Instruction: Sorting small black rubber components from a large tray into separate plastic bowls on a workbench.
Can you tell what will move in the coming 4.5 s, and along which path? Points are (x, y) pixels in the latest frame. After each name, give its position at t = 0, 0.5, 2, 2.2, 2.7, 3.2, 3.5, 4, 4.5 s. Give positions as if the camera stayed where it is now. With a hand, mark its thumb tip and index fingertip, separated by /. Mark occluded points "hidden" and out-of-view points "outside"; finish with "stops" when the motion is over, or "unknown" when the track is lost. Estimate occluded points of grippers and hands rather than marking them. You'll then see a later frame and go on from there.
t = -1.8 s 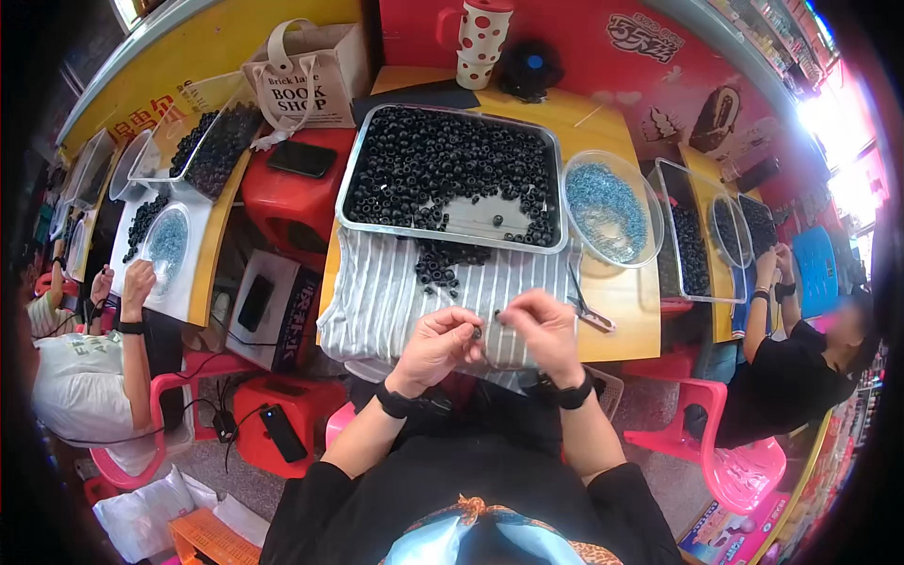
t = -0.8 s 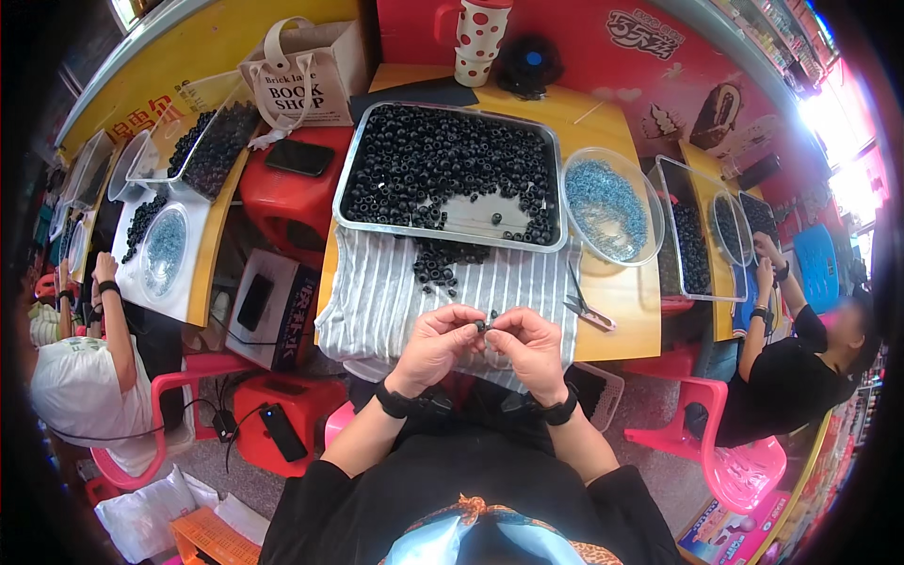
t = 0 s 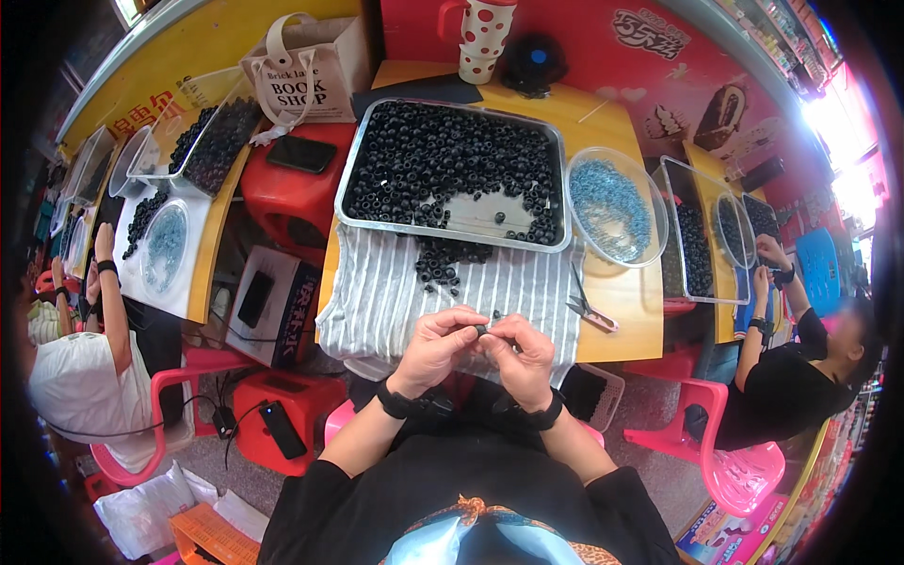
small black rubber ring: hidden hidden hidden (490, 293) (494, 302) (489, 320) (485, 330) stops
left hand: (471, 333)/(483, 322) (472, 343)/(483, 303) (473, 342)/(477, 350) (474, 340)/(477, 347) (471, 325)/(478, 318) (478, 338)/(484, 327) stops
right hand: (485, 338)/(489, 338) (480, 354)/(474, 340) (490, 301)/(488, 290) (515, 297)/(513, 281) (494, 314)/(501, 304) (502, 340)/(490, 323) (599, 225)/(603, 216) (577, 227)/(585, 236) (596, 220)/(608, 241)

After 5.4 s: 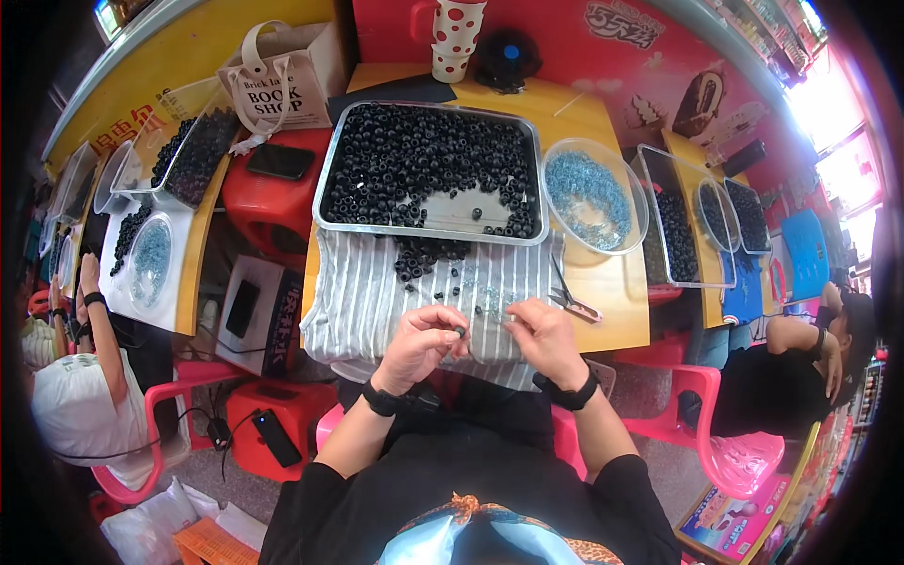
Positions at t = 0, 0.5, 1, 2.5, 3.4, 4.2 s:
small black rubber ring: (460, 332) (469, 325) (471, 344) (465, 328) (466, 350) hidden
left hand: (451, 336)/(460, 326) (460, 326)/(470, 313) (461, 348)/(472, 338) (455, 333)/(467, 319) (458, 347)/(475, 310) (440, 307)/(441, 285)
right hand: (512, 322)/(512, 313) (496, 330)/(500, 327) (474, 349)/(482, 347) (466, 339)/(472, 334) (461, 364)/(460, 348) (658, 246)/(668, 228)

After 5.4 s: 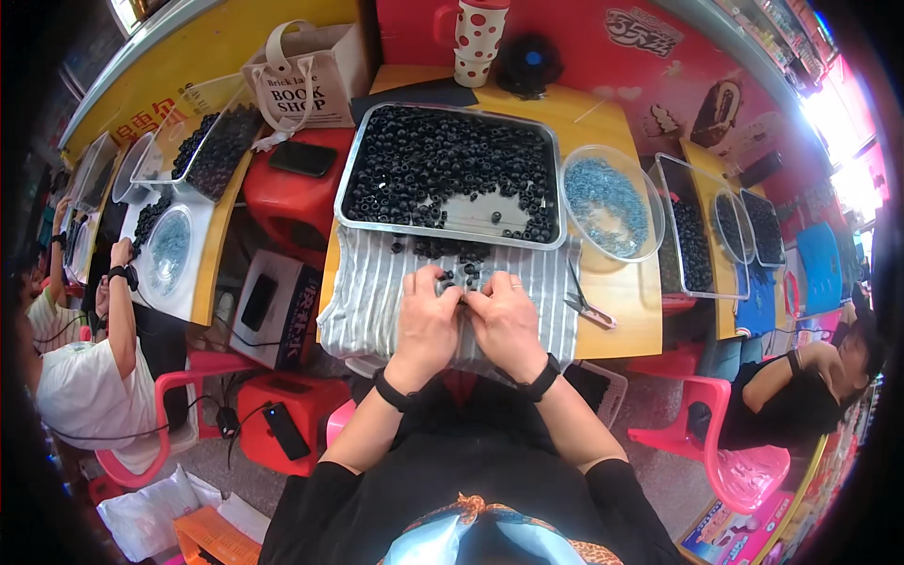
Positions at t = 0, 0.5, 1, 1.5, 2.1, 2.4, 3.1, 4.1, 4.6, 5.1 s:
small black rubber ring: hidden (443, 291) (476, 318) (480, 325) (481, 334) (472, 325) (487, 325) (491, 339) (485, 339) hidden
thin metal rod tool: hidden (470, 330) hidden hidden hidden hidden (487, 353) hidden hidden (485, 353)
left hand: (453, 306)/(460, 290) (443, 300)/(448, 281) (465, 318)/(480, 305) (470, 326)/(480, 308) (472, 337)/(480, 327) (462, 328)/(470, 316) (478, 327)/(487, 315) (483, 334)/(492, 308) (476, 335)/(488, 312) (480, 327)/(489, 316)
right hand: (474, 307)/(472, 301) (525, 316)/(527, 314) (508, 322)/(506, 317) (493, 330)/(498, 326) (486, 342)/(491, 335) (479, 342)/(480, 329) (533, 319)/(536, 317) (489, 352)/(484, 330) (482, 346)/(478, 333) (690, 258)/(698, 247)

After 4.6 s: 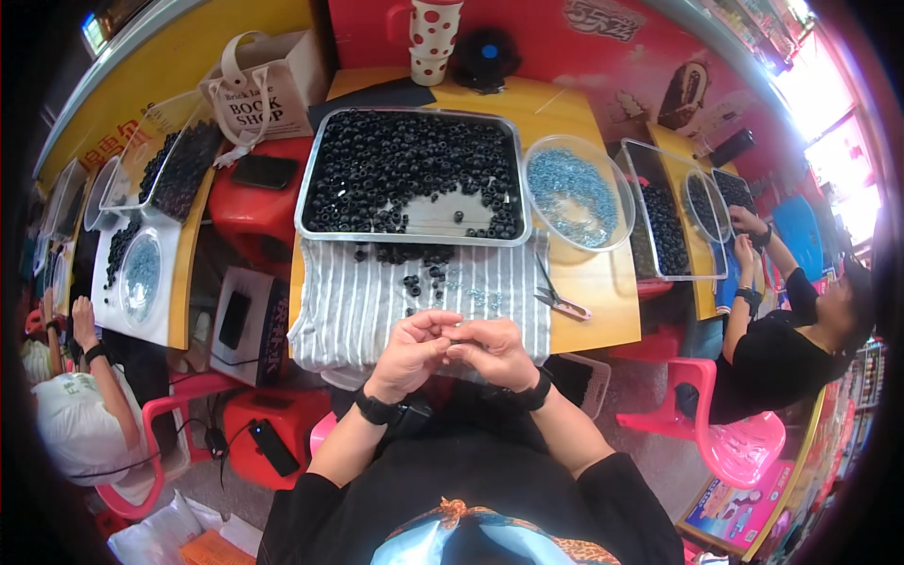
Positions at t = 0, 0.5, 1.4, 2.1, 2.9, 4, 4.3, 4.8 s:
small black rubber ring: hidden hidden (401, 298) (441, 329) (440, 335) (429, 326) (435, 325) (437, 329)
left hand: (445, 340)/(456, 315) (449, 331)/(457, 319) (394, 304)/(401, 289) (433, 329)/(437, 317) (431, 337)/(441, 326) (421, 332)/(427, 318) (425, 330)/(429, 315) (430, 336)/(430, 320)
right hand: (452, 350)/(446, 338) (661, 243)/(669, 231) (454, 313)/(452, 309) (462, 337)/(461, 331) (479, 312)/(482, 311) (451, 321)/(448, 316) (446, 332)/(441, 322) (448, 334)/(445, 327)

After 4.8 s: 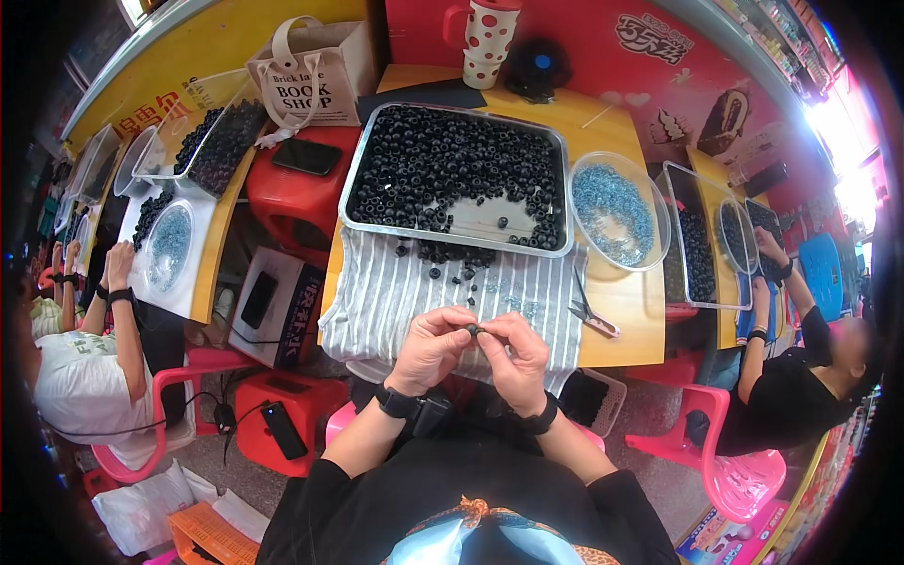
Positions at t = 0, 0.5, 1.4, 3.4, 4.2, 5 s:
left hand: (465, 337)/(468, 321) (466, 337)/(470, 324) (468, 333)/(471, 323) (432, 285)/(435, 272) (457, 319)/(465, 300) (495, 317)/(506, 308)
right hand: (483, 336)/(482, 329) (480, 340)/(483, 334) (480, 342)/(486, 340) (538, 312)/(538, 303) (498, 290)/(499, 291) (515, 322)/(517, 317)

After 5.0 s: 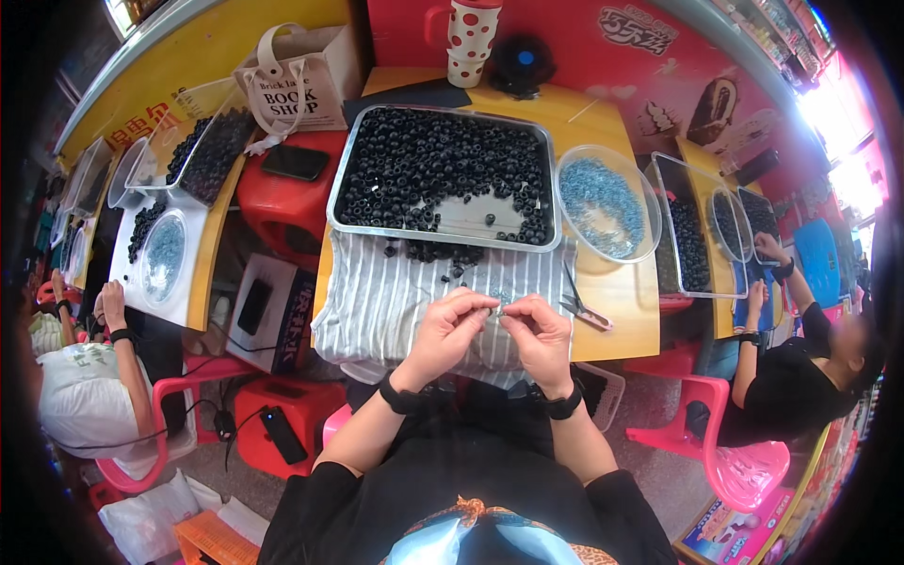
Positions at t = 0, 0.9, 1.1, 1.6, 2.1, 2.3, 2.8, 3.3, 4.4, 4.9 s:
small black rubber ring: hidden hidden (480, 306) (480, 306) (490, 333) (485, 347) (460, 337) (434, 321) (476, 345) hidden
left hand: (484, 315)/(495, 305) (485, 329)/(489, 322) (487, 333)/(488, 326) (476, 317)/(479, 298) (480, 338)/(491, 328) (476, 350)/(490, 340) (444, 337)/(459, 327) (423, 320)/(440, 309) (471, 344)/(483, 321) (474, 356)/(487, 330)
right hand: (505, 319)/(506, 314) (501, 331)/(503, 328) (507, 331)/(508, 328) (513, 329)/(517, 327) (501, 341)/(503, 337) (494, 352)/(496, 349) (477, 342)/(480, 337) (466, 332)/(465, 327) (481, 368)/(478, 345) (478, 375)/(478, 359)

